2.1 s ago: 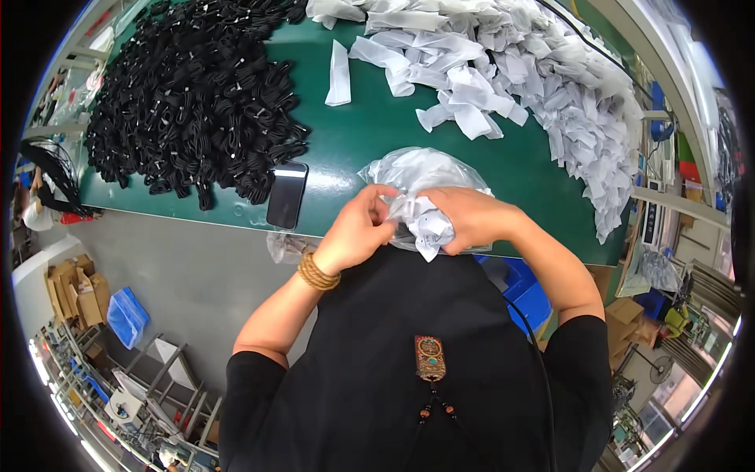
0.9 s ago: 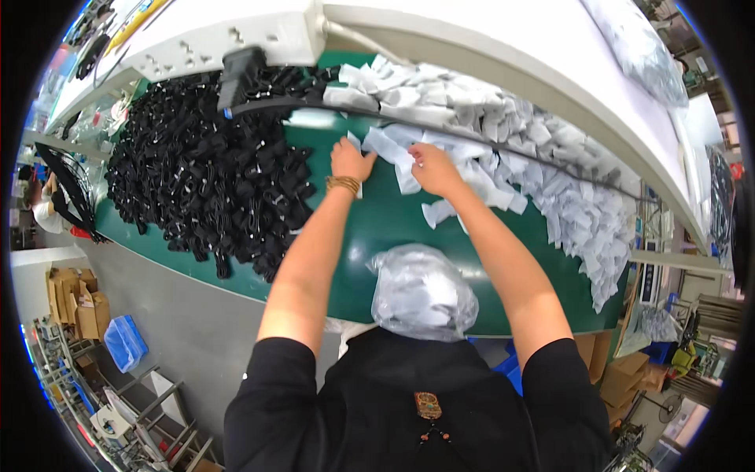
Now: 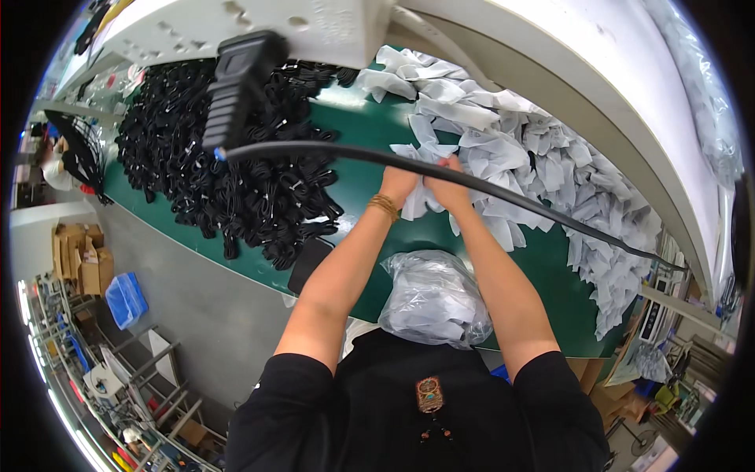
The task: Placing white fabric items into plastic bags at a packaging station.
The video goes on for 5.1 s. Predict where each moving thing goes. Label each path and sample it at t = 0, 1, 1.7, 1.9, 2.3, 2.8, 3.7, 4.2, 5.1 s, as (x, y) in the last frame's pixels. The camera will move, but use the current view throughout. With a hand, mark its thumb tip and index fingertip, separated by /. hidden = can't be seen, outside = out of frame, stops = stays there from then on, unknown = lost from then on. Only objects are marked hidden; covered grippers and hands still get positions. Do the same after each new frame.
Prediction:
clear plastic bag: (434, 299) (441, 262) (441, 293) (439, 298) (446, 308) (454, 304) stops
bunch of white fabric sleeves: (422, 175) (489, 370) (477, 332) (471, 335) hidden hidden hidden hidden hidden
bunch of white fabric sleeves: (498, 212) (498, 212) (498, 212) (498, 212) (498, 212) (498, 212) (492, 208) (470, 209) (483, 215)
left hand: (420, 168)/(409, 166) (443, 375)/(485, 338) (470, 356)/(492, 314) (461, 360)/(484, 313) (401, 349)/(408, 345) (416, 350)/(419, 350) (438, 141)/(410, 130) (457, 199)/(457, 205) (480, 203)/(464, 177)
right hand: (422, 179)/(436, 164) (488, 361)/(485, 353) (506, 372)/(509, 372) (497, 378)/(502, 374) (504, 335)/(504, 301) (529, 363)/(541, 362) (509, 208)/(520, 198) (498, 223)/(505, 201) (473, 209)/(471, 187)

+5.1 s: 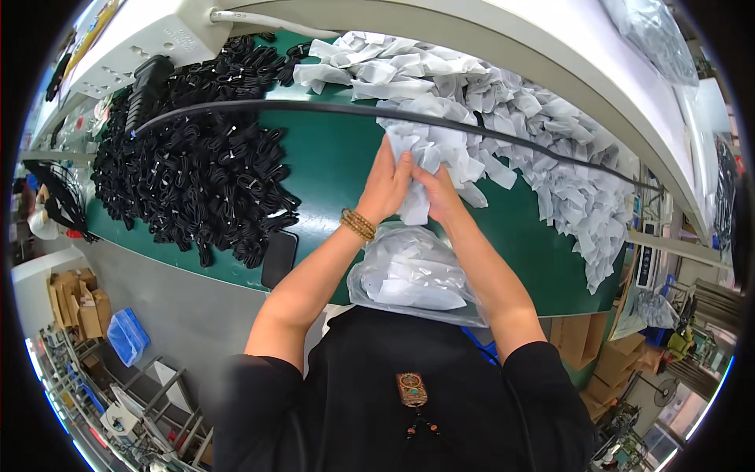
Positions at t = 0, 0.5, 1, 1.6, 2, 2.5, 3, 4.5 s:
clear plastic bag: (415, 276) (415, 276) (404, 281) (407, 275) (405, 273) (418, 272) (581, 300) (664, 268)
bunch of white fabric sleeves: (420, 168) (521, 316) (388, 283) (403, 281) hidden hidden hidden hidden
left hand: (412, 155)/(398, 136) (382, 335)/(392, 299) (365, 347)/(371, 340) (364, 340)/(365, 338) (366, 339)/(375, 336) (365, 316)/(388, 301) (597, 328)/(603, 325) (677, 258)/(681, 260)
right hand: (410, 165)/(408, 146) (522, 292)/(502, 243) (382, 310)/(367, 265) (385, 326)/(369, 291) (408, 309)/(407, 292) (479, 320)/(489, 314) (628, 335)/(629, 335) (673, 291)/(680, 285)

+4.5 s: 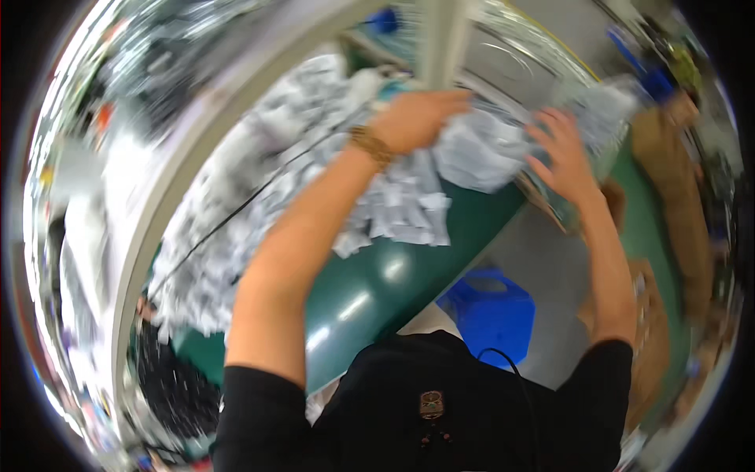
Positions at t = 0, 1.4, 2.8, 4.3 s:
clear plastic bag: (481, 147) (501, 178) stops
clear plastic bag: hidden hidden (269, 388) (286, 375)
left hand: (438, 130)/(459, 112) (219, 435)/(220, 434) (237, 423)/(231, 423) (253, 412)/(255, 417)
right hand: (539, 158)/(535, 132) (62, 372)/(59, 369) (238, 411)/(229, 411) (276, 399)/(278, 394)

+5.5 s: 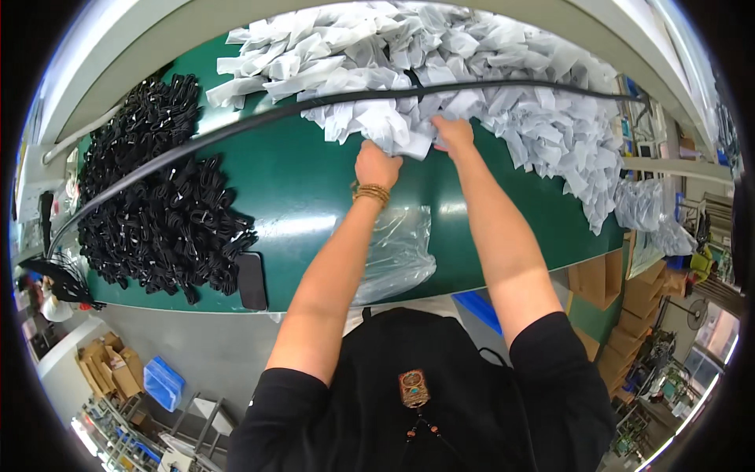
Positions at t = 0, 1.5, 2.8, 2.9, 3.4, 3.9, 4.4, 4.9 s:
clear plastic bag: (392, 253) (392, 253) (333, 258) (332, 257) (304, 250) stops
bunch of white fabric sleeves: (403, 130) (430, 338) (312, 251) (313, 249) (299, 241) stops
bunch of white fabric sleeves: hidden hidden hidden hidden hidden (419, 152) (455, 187) (472, 179)
left hand: (396, 161)/(373, 155) (376, 327)/(357, 313) (269, 312)/(277, 300) (266, 308)/(274, 296) (253, 297)/(229, 279) (382, 182)/(363, 167) (393, 188)/(389, 170) (465, 178)/(451, 155)
right hand: (433, 122)/(443, 125) (434, 353)/(427, 327) (332, 273)/(319, 262) (332, 282)/(331, 277) (354, 247)/(346, 233) (438, 168)/(435, 144) (490, 202)/(490, 191) (474, 188)/(475, 185)

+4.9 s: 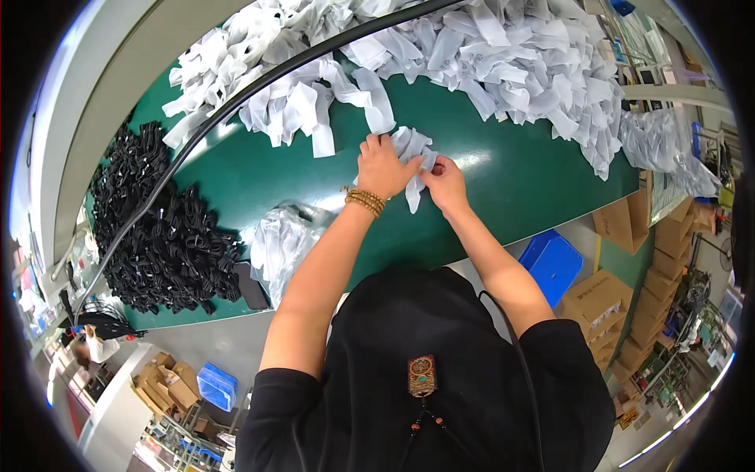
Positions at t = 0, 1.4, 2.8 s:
clear plastic bag: (287, 245) (287, 245) (295, 271)
bunch of white fabric sleeves: (413, 159) (441, 172) (258, 303)
left hand: (406, 160)/(386, 138) (424, 165)/(420, 140) (243, 346)/(242, 333)
right hand: (421, 167)/(426, 162) (446, 163)/(428, 138) (276, 315)/(264, 301)

